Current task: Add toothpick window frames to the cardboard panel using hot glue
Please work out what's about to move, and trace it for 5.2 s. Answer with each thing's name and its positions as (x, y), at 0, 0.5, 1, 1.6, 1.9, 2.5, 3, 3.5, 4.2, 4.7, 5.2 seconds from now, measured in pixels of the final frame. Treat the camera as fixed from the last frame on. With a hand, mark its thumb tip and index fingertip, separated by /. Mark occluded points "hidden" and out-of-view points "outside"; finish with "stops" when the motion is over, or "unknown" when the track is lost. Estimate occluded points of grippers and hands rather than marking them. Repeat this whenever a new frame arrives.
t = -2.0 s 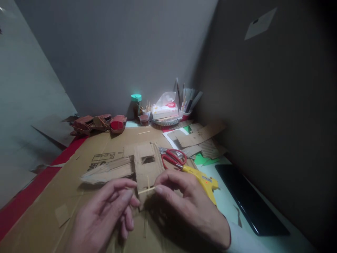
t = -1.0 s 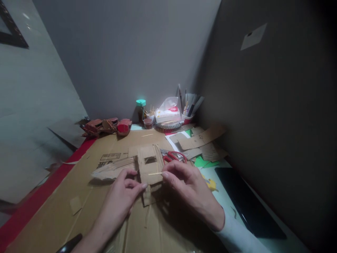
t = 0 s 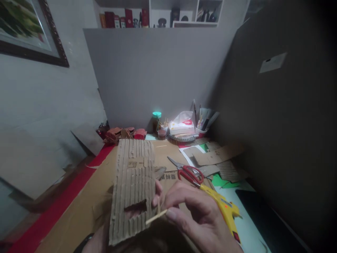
T-shaped toothpick frame: (157, 216) (168, 213) (162, 200) (161, 198) (161, 198) (162, 197) (161, 199) (160, 201) (167, 186) (165, 190) (163, 193)
cardboard panel with window cutouts: (134, 190) (144, 185) (157, 179) (158, 178) (159, 179) (160, 180) (159, 181) (156, 182) (159, 191) (164, 190) (164, 188)
left hand: (144, 187)/(152, 188) (146, 182)/(153, 187) (154, 184)/(155, 173) (152, 182)/(152, 175) (156, 187)/(152, 178) (156, 185)/(153, 179) (154, 184)/(154, 179) (153, 185)/(153, 179) (156, 183)/(149, 174) (156, 188)/(152, 176) (158, 186)/(158, 187)
right hand: (168, 209)/(166, 220) (174, 206)/(174, 217) (170, 196)/(167, 201) (169, 197)/(167, 201) (169, 198)/(169, 205) (170, 196)/(170, 203) (169, 197)/(170, 203) (168, 199)/(169, 208) (174, 186)/(173, 192) (173, 190)/(172, 196) (171, 192)/(171, 199)

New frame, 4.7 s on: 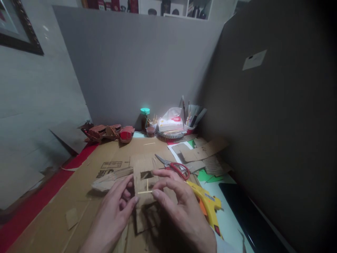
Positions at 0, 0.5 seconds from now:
left hand: (139, 189)/(136, 175) (138, 187)/(140, 188)

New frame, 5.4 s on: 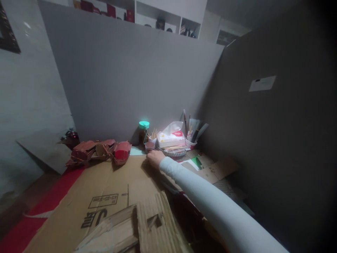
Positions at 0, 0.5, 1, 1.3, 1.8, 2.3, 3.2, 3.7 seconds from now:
right hand: (148, 164)/(148, 159) (144, 162)/(145, 158) outside outside outside outside outside outside

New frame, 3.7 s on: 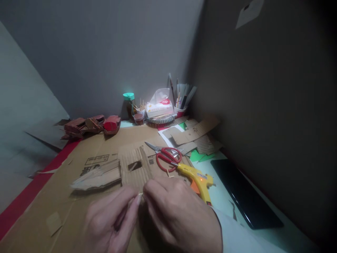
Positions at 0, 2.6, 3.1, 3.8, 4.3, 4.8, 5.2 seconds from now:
wooden toothpick: (141, 194) (140, 224) (141, 218) (141, 210) (135, 200) (137, 191) (137, 196)
short toothpick piece: hidden hidden (141, 196) (139, 190) (133, 189) (109, 178) (135, 184)
left hand: (135, 201)/(136, 209) (135, 218)/outside (116, 182)/(119, 192) (140, 193)/(138, 187) (130, 190)/(135, 206) (109, 179)/(106, 200) (131, 189)/(133, 202)
right hand: (147, 201)/(151, 208) (146, 219)/(157, 237) (141, 198)/(143, 200) (148, 191)/(146, 199) (137, 202)/(137, 198) (149, 194)/(151, 205) (148, 198)/(151, 211)

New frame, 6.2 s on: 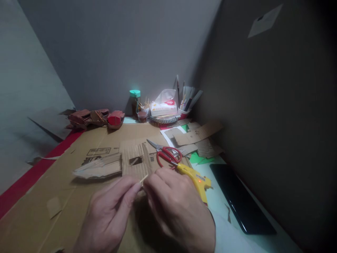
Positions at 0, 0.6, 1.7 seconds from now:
short toothpick piece: (143, 179) (140, 187) (109, 214)
left hand: (136, 188)/(134, 207) (131, 197)/(129, 221) (95, 226)/(105, 243)
right hand: (149, 190)/(149, 200) (143, 211)/(143, 219) (109, 247)/outside

